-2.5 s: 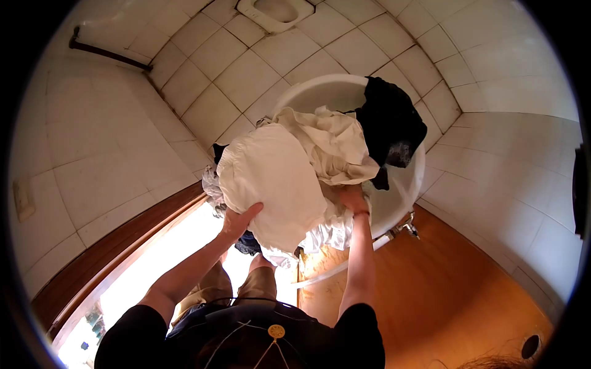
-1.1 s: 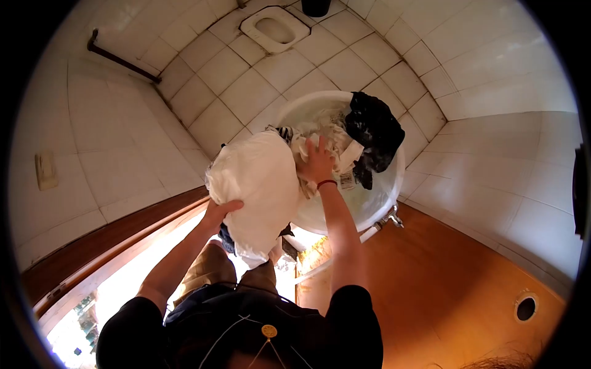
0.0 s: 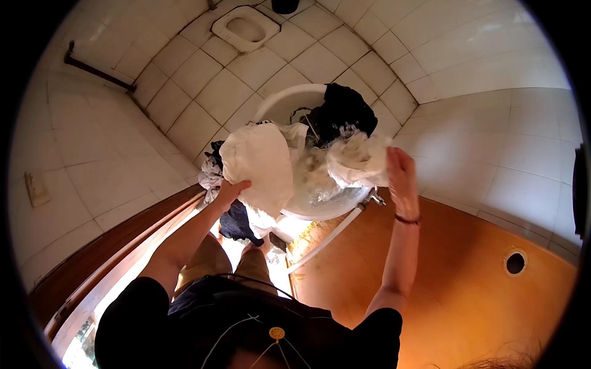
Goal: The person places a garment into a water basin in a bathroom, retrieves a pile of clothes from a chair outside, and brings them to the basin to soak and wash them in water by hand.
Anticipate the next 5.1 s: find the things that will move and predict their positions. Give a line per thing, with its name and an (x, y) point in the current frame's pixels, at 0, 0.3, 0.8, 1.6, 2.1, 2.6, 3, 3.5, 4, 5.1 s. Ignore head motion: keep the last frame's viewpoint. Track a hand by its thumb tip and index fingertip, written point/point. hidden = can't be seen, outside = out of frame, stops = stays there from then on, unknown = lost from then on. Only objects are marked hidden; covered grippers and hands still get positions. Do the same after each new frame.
cream garment: (349, 161) (346, 148) (325, 159) (323, 156) (311, 158) (373, 108) (353, 89) (366, 49) (443, 37) (329, 106)
white garment: (259, 168) (258, 168) (257, 168) (257, 167) (258, 166) (257, 161) (257, 161) (258, 161) (260, 160) (300, 179)
left hand: (249, 182)/(246, 175) (251, 183)/(246, 174) (252, 182)/(245, 170) (253, 183)/(247, 173) (253, 183)/(247, 173) (252, 184)/(247, 178) (252, 183)/(246, 175) (253, 184)/(246, 177) (254, 183)/(245, 179) (260, 183)/(235, 180)
right hand: (390, 149)/(386, 163) (384, 158)/(383, 163) (297, 166)/(307, 154) (325, 176)/(324, 166) (325, 165)/(325, 163) (471, 72)/(460, 55) (397, 46)/(397, 47) outside unknown

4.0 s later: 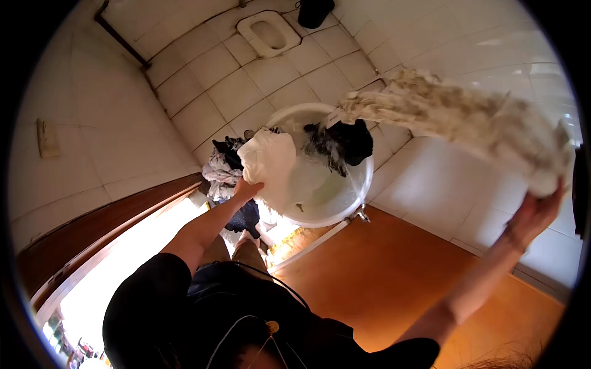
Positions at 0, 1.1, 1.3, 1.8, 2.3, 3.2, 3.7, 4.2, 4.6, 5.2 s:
cream garment: (452, 115) (343, 118) stops
white garment: (269, 164) (304, 187) (300, 181) (290, 180) (325, 178) (307, 183) (368, 162) (373, 148) (348, 141) (348, 141)
small black garment: hidden (261, 161) (262, 159) (265, 161) (264, 162) (265, 162) (265, 161) (263, 162) (261, 157) (318, 167)
black garment with white print: (228, 149) (234, 149) (233, 148) (239, 147) (236, 148) (237, 147) (237, 150) (234, 152) (235, 152) (249, 166)
grey floral garment: (220, 173) (224, 176) (226, 175) (232, 170) (228, 174) stops
bundle of dark navy clothes: (244, 217) (252, 212) (257, 210) stops
right hand: (557, 180)/(558, 169) (333, 181)/(336, 176) (297, 178)/(311, 166) (304, 169)/(311, 164) (350, 201)/(357, 193) (316, 181)/(315, 184) (406, 159)/(405, 174) (366, 183)/(366, 179) (268, 167)/(281, 161) (302, 183)/(308, 183)

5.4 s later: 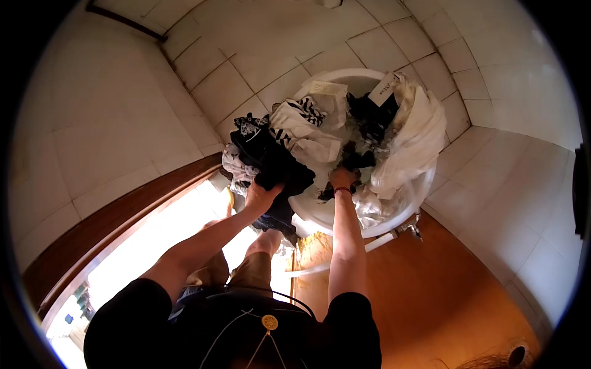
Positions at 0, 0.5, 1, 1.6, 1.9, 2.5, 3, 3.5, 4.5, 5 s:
small black garment: (349, 166) (354, 169) (377, 155) (423, 146) stops
black garment with white print: (270, 157) (273, 155) (272, 157) (257, 153) (267, 162) (307, 184) (323, 189) (349, 167) (352, 176) (351, 166)
bundle of dark navy clothes: (277, 213) (278, 214) (278, 216) (273, 215) (271, 217) (260, 211) (266, 210) (268, 181) (270, 189) (268, 180)
left hand: (282, 186)/(271, 177) (282, 187)/(272, 178) (283, 187)/(271, 177) (285, 187)/(259, 175) (277, 191)/(271, 180) (275, 175)/(263, 172) (284, 179)/(268, 173) (287, 187)/(264, 174) (287, 184)/(256, 173) (285, 185)/(257, 171)
right hand: (333, 173)/(339, 173) (373, 164)/(382, 148) (398, 152)/(396, 149) (277, 161)/(293, 137) (300, 166)/(302, 166) (293, 194)/(314, 171) (328, 199)/(351, 169) (353, 161)/(359, 152) (329, 177)/(347, 157) (336, 166)/(341, 164)

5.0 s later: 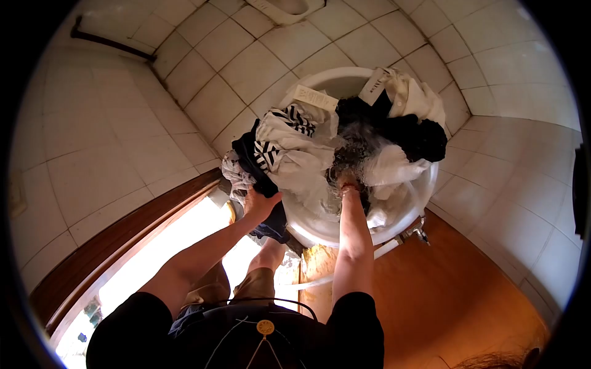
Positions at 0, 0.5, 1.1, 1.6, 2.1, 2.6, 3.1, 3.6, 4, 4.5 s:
black garment with white print: (349, 171) (372, 183) (355, 166) (361, 182) (348, 181) (503, 142) (405, 147) (422, 101) stops
grey floral garment: (235, 173) (234, 171) (235, 173) (233, 174) (235, 175) (233, 177) (229, 179) (190, 178) (147, 130) (366, 109)
bundle of dark navy clothes: (263, 192) (264, 194) (265, 191) (265, 191) (265, 191) (265, 192) (259, 193) (226, 211) (231, 234) (374, 194)
left hand: (281, 196)/(251, 183) (281, 196)/(250, 181) (282, 195)/(250, 182) (283, 196)/(250, 182) (282, 196)/(249, 182) (282, 196)/(252, 183) (275, 198)/(258, 185) (212, 220)/(210, 195) (175, 366)/(167, 335) (335, 196)/(332, 164)
right hand: (334, 171)/(339, 170) (398, 211)/(407, 198) (344, 175)/(347, 163) (395, 190)/(398, 181) (352, 174)/(357, 171) unknown

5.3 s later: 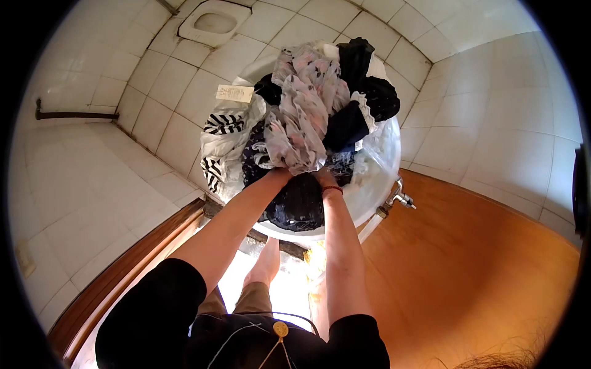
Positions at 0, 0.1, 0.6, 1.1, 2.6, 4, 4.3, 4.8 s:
grey floral garment: (303, 109) (305, 111) (294, 102) (331, 143) (315, 182) (297, 160) (329, 172) (340, 166)
bundle of dark navy clothes: (300, 184) (298, 185) (251, 209) (231, 176) (279, 194) (255, 210) (247, 202) (235, 188)
left hand: (306, 155)/(305, 148) (304, 154)/(303, 148) (280, 212)/(285, 206) (262, 193)/(278, 165) (282, 174)/(283, 161) (257, 213)/(251, 190) (257, 214)/(256, 188) (257, 209)/(257, 191)
right hand: (313, 173)/(318, 164) (314, 172)/(317, 165) (272, 153)/(281, 123) (308, 198)/(335, 189) (296, 192)/(301, 193) (300, 174)/(317, 162) (358, 198)/(371, 190) (304, 163)/(315, 156)

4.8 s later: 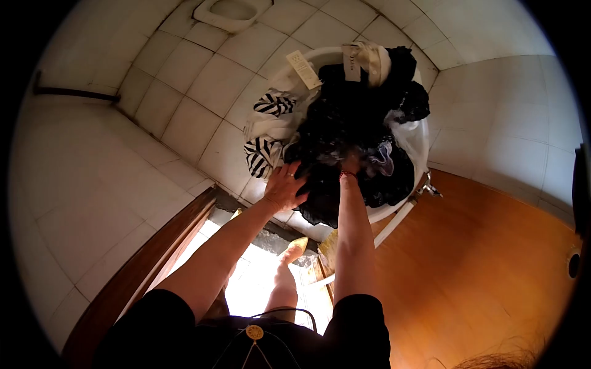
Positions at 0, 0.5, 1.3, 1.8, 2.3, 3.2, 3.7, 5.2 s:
grey floral garment: (369, 159) (439, 172) (359, 160) (364, 165) (366, 168) (417, 97) (398, 98) (398, 98)
bundle of dark navy clothes: (328, 166) (340, 175) (340, 175) (340, 175) (340, 175) (340, 175) (327, 157) (355, 179)
left hand: (306, 195)/(306, 176) (303, 198)/(298, 183) (305, 195)/(297, 183) (305, 197)/(296, 183) (306, 195)/(296, 183) (304, 196)/(295, 185) (303, 197)/(295, 187) (344, 179)/(352, 158)
right hand: (339, 153)/(348, 147) (485, 187)/(485, 172) (347, 165)/(353, 155) (379, 178)/(393, 164) (377, 160)/(377, 152) (435, 146)/(441, 142) (305, 146)/(315, 121) (337, 204)/(349, 203)

